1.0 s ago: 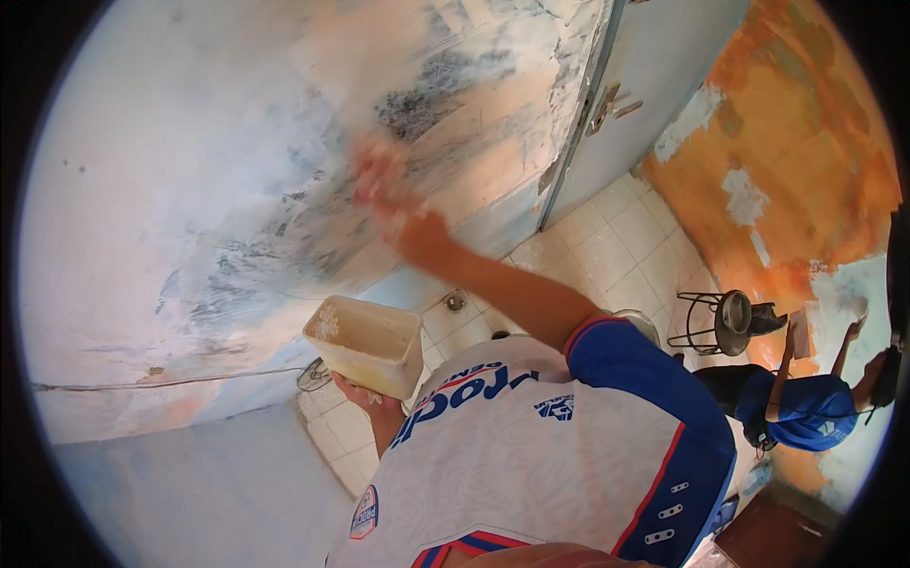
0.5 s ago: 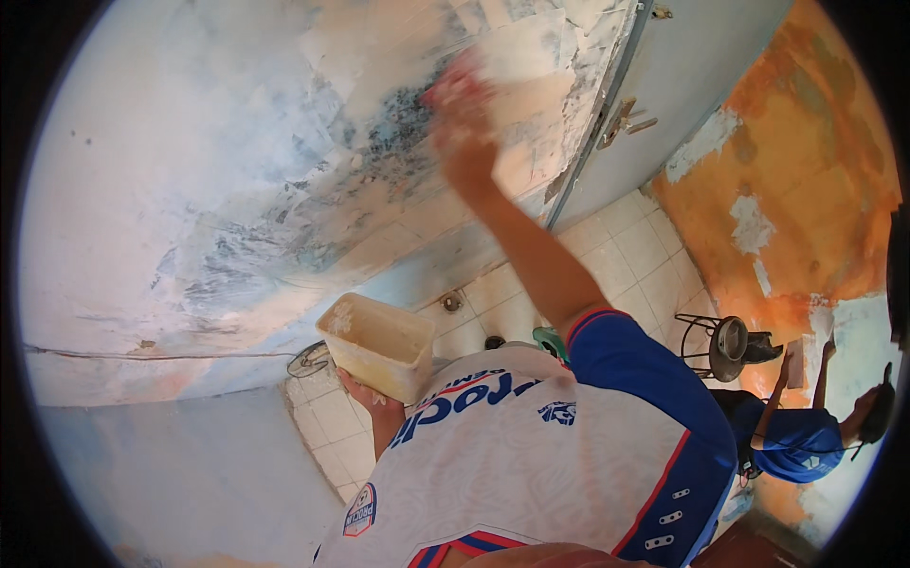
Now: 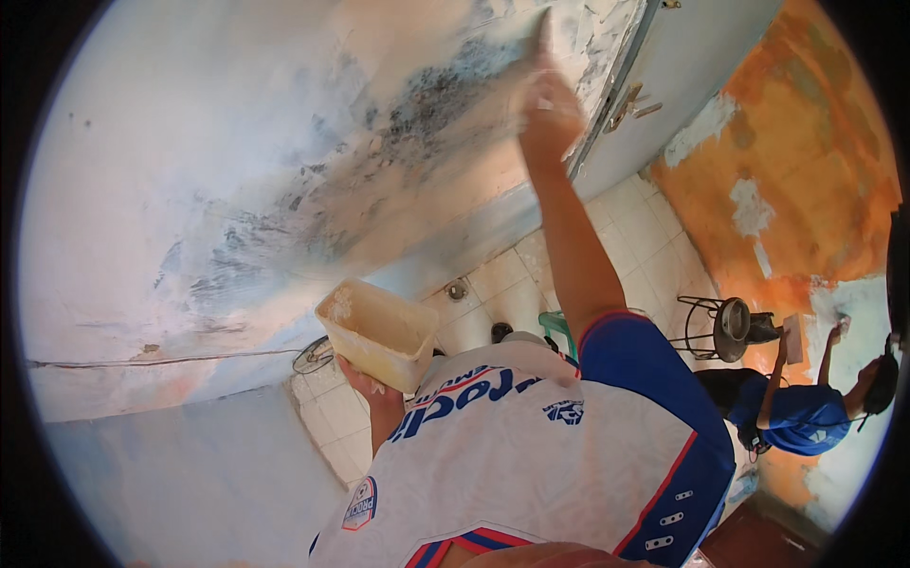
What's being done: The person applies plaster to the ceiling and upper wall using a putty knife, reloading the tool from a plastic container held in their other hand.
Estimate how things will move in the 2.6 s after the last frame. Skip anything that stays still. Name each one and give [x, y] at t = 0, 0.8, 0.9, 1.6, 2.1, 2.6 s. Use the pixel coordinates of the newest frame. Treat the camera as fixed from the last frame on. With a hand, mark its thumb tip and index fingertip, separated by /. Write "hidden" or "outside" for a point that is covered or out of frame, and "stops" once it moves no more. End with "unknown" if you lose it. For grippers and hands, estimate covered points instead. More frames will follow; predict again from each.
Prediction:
cream plastic plaster container: [380, 334] [305, 344] [303, 345] [292, 358] stops
putty knife: [543, 43] [331, 184] [337, 184] [519, 93] [378, 215] [337, 246]
left hand: [340, 355]/[355, 328] [274, 361]/[285, 336] [275, 363]/[283, 339] [259, 375]/[274, 352] [260, 366]/[275, 343] [270, 367]/[280, 343]
right hand: [516, 90]/[520, 75] [337, 227]/[330, 212] [355, 210]/[353, 194] [501, 131]/[511, 120] [379, 227]/[377, 218] [345, 253]/[344, 242]

